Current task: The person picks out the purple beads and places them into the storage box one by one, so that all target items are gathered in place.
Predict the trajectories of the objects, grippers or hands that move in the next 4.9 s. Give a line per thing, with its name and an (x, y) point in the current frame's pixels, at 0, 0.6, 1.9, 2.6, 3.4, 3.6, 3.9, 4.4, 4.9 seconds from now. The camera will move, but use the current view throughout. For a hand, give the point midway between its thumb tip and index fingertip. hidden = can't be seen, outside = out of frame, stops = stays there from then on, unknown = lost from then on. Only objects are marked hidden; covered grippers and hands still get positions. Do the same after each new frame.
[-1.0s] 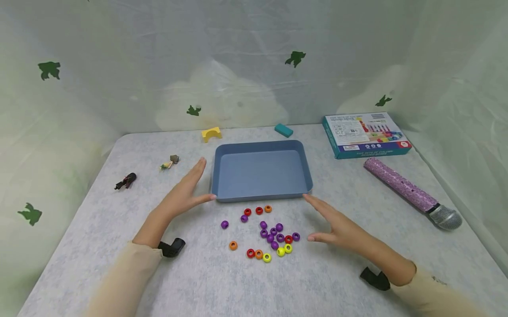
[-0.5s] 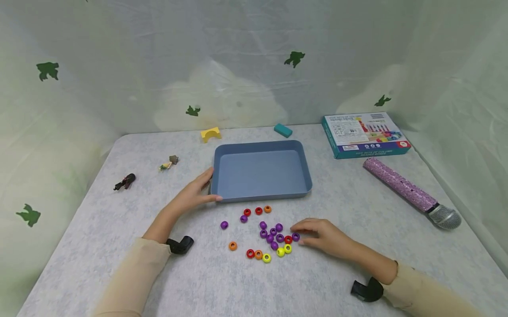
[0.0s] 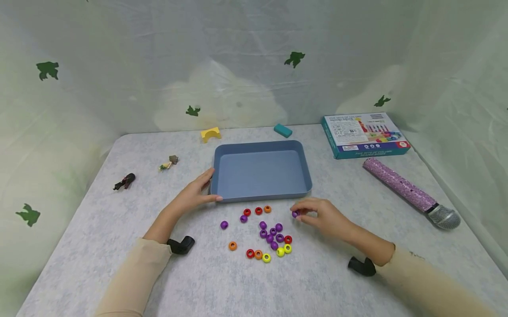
purple bead: (295, 214) (280, 170) (277, 173) stops
purple bead: (279, 227) (279, 227) (279, 227) (278, 186) (278, 184) (277, 187) (275, 193) stops
purple bead: (263, 225) (263, 225) (263, 225) (263, 225) (263, 225) (263, 225) (263, 225) (263, 224) (277, 175)
right hand: (286, 214) (271, 170) (269, 223) (269, 189) (267, 179) (263, 184) (255, 215) (253, 224) (267, 176)

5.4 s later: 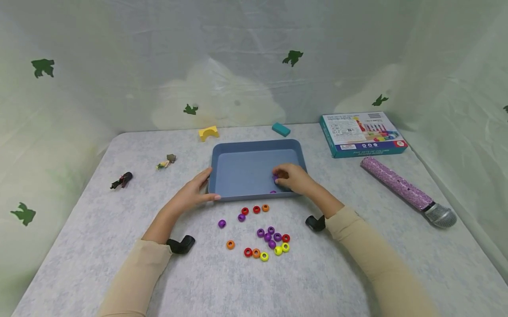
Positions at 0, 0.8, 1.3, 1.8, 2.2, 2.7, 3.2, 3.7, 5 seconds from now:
purple bead: (276, 179) (284, 188) stops
purple bead: (271, 230) (271, 230) (270, 216) (276, 174) (278, 181) stops
purple bead: (277, 237) (277, 237) (277, 237) (277, 237) (277, 237) (277, 237) (278, 239) (276, 238) (275, 178)
right hand: (266, 178) (261, 229) (260, 217) (268, 175) (267, 180) (265, 212) (270, 240) (266, 242) (266, 176)

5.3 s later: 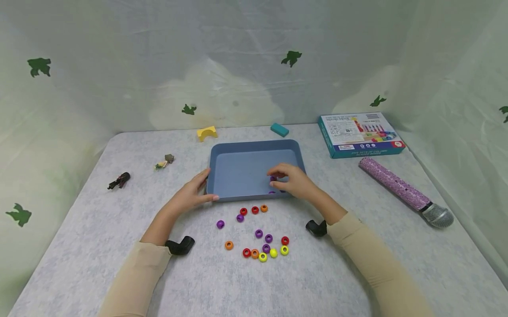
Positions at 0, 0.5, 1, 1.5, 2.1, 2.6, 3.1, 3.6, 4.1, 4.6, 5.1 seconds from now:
purple bead: (268, 238) (268, 238) (268, 234) (270, 177) stops
purple bead: (259, 233) (259, 233) (259, 233) (259, 233) (259, 233) (259, 233) (259, 234) (258, 198) (273, 171) stops
right hand: (261, 180) (258, 227) (259, 235) (261, 177) (259, 177) (251, 201) (249, 235) (250, 201) (263, 172) (262, 173) (256, 220)

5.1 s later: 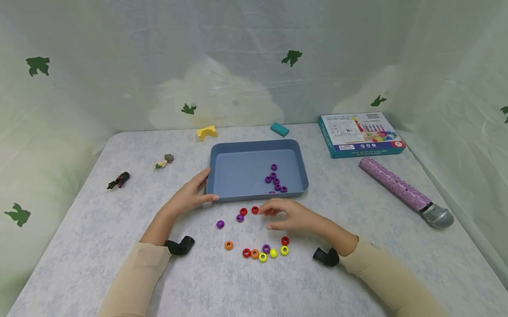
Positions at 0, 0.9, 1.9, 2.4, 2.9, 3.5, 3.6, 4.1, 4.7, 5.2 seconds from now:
purple bead: (266, 248) (266, 232) (271, 184) stops
purple bead: (240, 217) (240, 217) (240, 217) (240, 217) (238, 221) (244, 204) (253, 189) (273, 178) stops
right hand: (256, 220) (256, 232) (260, 181) (237, 218) (229, 222) (237, 205) (244, 192) (264, 179) (242, 193) (215, 222)

